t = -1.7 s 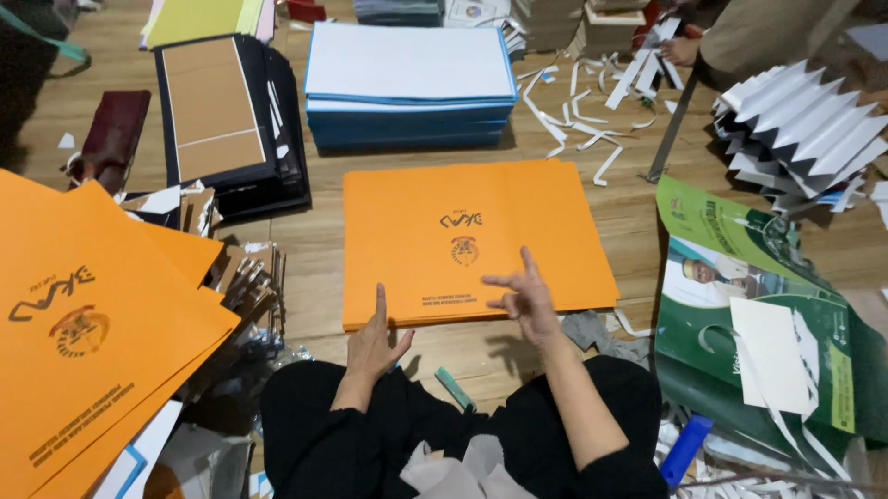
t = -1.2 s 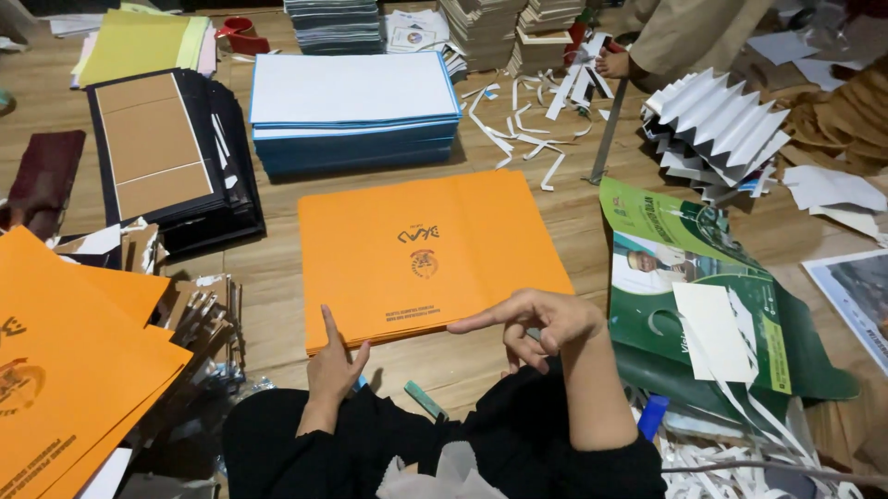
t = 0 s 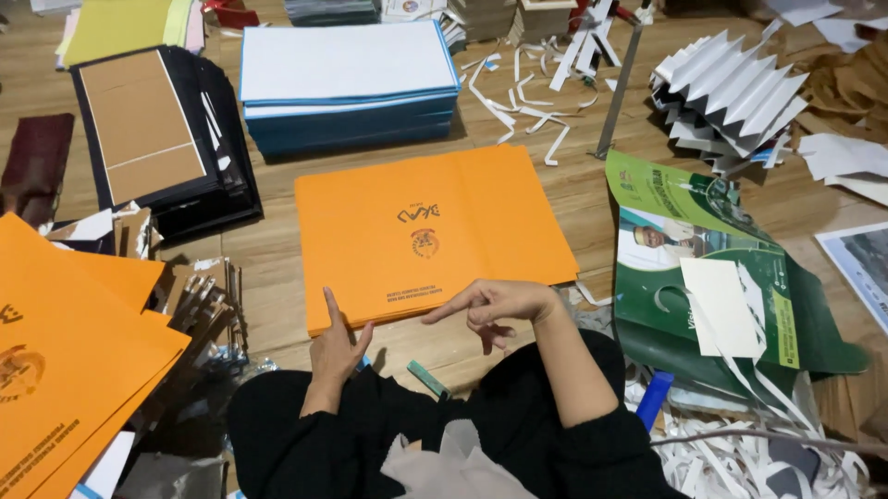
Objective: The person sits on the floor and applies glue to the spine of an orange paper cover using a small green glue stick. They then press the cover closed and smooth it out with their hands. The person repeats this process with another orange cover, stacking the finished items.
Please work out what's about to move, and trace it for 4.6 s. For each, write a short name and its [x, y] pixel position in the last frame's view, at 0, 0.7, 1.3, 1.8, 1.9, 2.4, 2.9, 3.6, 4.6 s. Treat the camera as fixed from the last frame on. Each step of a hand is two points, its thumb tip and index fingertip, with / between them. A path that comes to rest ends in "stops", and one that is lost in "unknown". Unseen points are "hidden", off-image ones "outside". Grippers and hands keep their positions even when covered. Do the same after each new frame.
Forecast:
left hand: [371, 323]/[324, 289] [360, 331]/[362, 318] [364, 339]/[374, 311] [365, 335]/[375, 311] [366, 334]/[375, 311] [407, 307]/[404, 288] [451, 320]/[470, 295] [467, 307]/[474, 292] [467, 313]/[468, 283]
right hand: [472, 319]/[427, 325] [472, 301]/[474, 288] [464, 311]/[457, 290] [465, 311]/[458, 290] [465, 311]/[458, 291] [466, 314]/[457, 291] [489, 294]/[487, 293] [489, 278]/[498, 277] [465, 187]/[477, 187]

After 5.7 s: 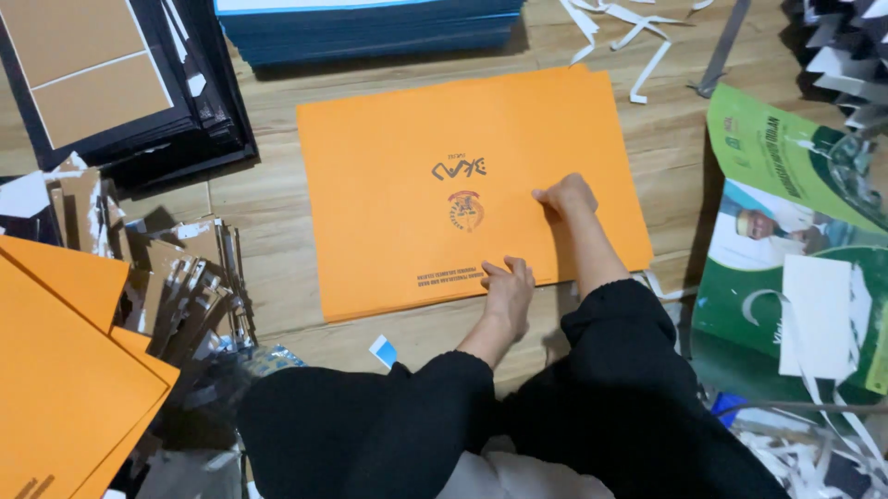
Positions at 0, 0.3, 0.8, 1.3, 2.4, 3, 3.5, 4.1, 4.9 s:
left hand: [518, 314]/[523, 270] [523, 323]/[525, 269] [449, 364]/[445, 337] [472, 384]/[457, 383] [467, 383]/[443, 371] [470, 389]/[458, 378] [470, 387]/[447, 379] [451, 340]/[447, 323] [420, 332]/[410, 287]
right hand: [534, 194]/[563, 192] [549, 285]/[580, 275] [522, 352]/[536, 349] [521, 333]/[533, 329] [504, 367]/[521, 348] [489, 412]/[514, 388] [489, 406]/[516, 379] [495, 411]/[524, 402] [467, 408]/[476, 400]

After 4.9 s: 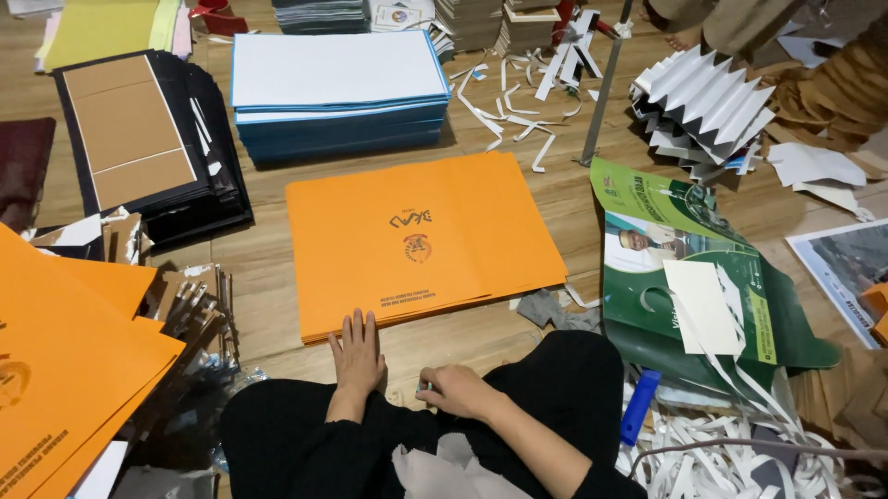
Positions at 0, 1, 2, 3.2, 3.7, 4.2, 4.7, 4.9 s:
small green stick: [427, 388] [439, 398] [439, 398] [430, 397] [472, 290] [479, 288] [474, 258] [467, 234]
left hand: [380, 356]/[370, 313] [379, 362]/[370, 319] [399, 358]/[394, 324] [400, 352]/[402, 317] [405, 319]/[402, 306] [459, 313]/[468, 296] [469, 307]/[480, 295] [468, 300]/[481, 286]
right hand: [418, 395]/[427, 392] [482, 331]/[485, 304] [468, 334]/[463, 295] [436, 398]/[427, 380] [472, 298]/[463, 278] [487, 291]/[486, 288] [483, 264]/[482, 260] [474, 241]/[474, 237]

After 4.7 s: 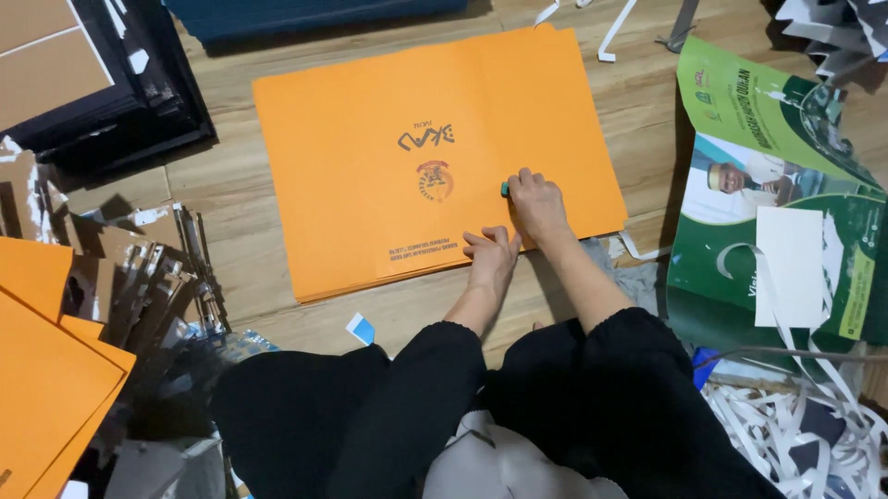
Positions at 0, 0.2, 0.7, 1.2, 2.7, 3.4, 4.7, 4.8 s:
orange paper cover with printed logo: [416, 168] [413, 167] [405, 155] [417, 163] [418, 168] [403, 203] [381, 161] [382, 158]
small green stick: [509, 190] [500, 153] [470, 48] [505, 147] [505, 147] [505, 147] [505, 147] [490, 174]
left hand: [497, 249]/[511, 232] [498, 242]/[515, 224] [506, 238]/[492, 231] [492, 288]/[508, 235] [443, 334]/[416, 292] [436, 308]/[425, 293] [372, 261]/[348, 252] [371, 260]/[348, 251]
right hand: [520, 196]/[520, 192] [510, 163]/[511, 159] [485, 66]/[484, 63] [745, 79]/[818, 56] [506, 244]/[520, 221] [475, 300]/[478, 299] [502, 223]/[510, 191] [501, 211]/[501, 174]

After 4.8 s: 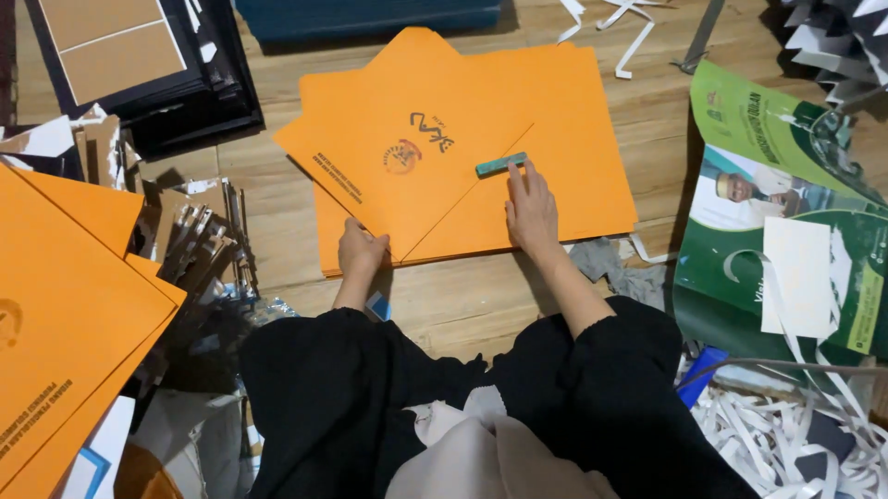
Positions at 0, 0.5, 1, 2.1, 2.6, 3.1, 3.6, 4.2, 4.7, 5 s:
orange paper cover with printed logo: [404, 144] [405, 140] [406, 131] [405, 139] [405, 145] [408, 215] [412, 214] [427, 188] [412, 199] [416, 201]
small green stick: [501, 165] [466, 186] [504, 137] [417, 248] [431, 307] [451, 334] stops
left hand: [387, 240]/[365, 230] [388, 233]/[367, 232] [387, 225]/[366, 226] [387, 230]/[365, 228] [388, 233]/[376, 241] [434, 296]/[429, 299] [400, 282]/[388, 277] [355, 274]/[355, 266] [373, 274]/[365, 264] [347, 268]/[359, 261]
right hand: [509, 201]/[511, 165] [472, 195]/[470, 183] [508, 149]/[511, 137] [419, 261]/[423, 249] [435, 316]/[435, 301] [464, 282]/[464, 277] [487, 282]/[493, 267] [529, 231]/[537, 207] [529, 227]/[561, 186] outside

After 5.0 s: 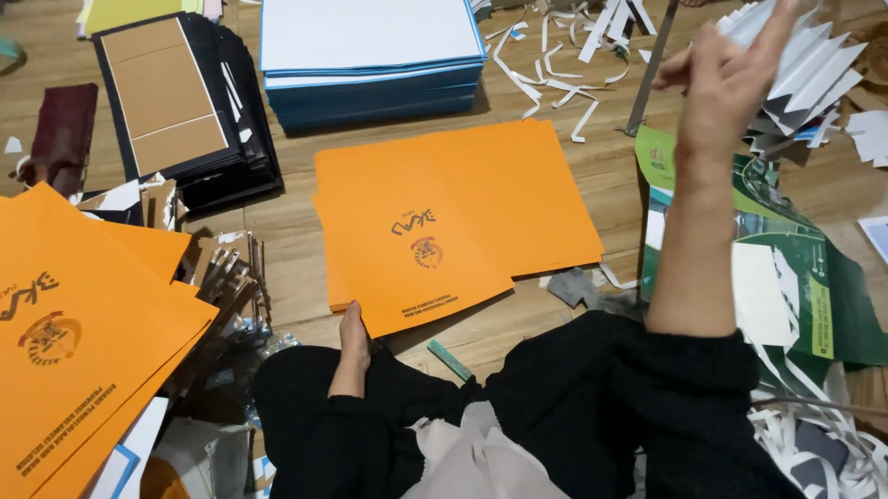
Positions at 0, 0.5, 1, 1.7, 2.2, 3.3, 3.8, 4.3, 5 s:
orange paper cover with printed logo: [413, 244] [414, 242] [418, 242] [421, 243] [415, 246] [310, 165] [197, 227] [45, 309] [45, 309]
left hand: [354, 303]/[365, 299] [365, 297]/[365, 291] [377, 305]/[373, 303] [382, 317]/[372, 304] [359, 303]/[361, 298] [294, 268]/[278, 257] unknown
right hand: [707, 21]/outside [429, 339]/[428, 302] [428, 327]/[430, 302] [514, 281]/[517, 277] [500, 292]/[499, 288] [510, 271]/[504, 277] [468, 290]/[469, 287] [526, 252]/[537, 244] [582, 250]/[619, 242]

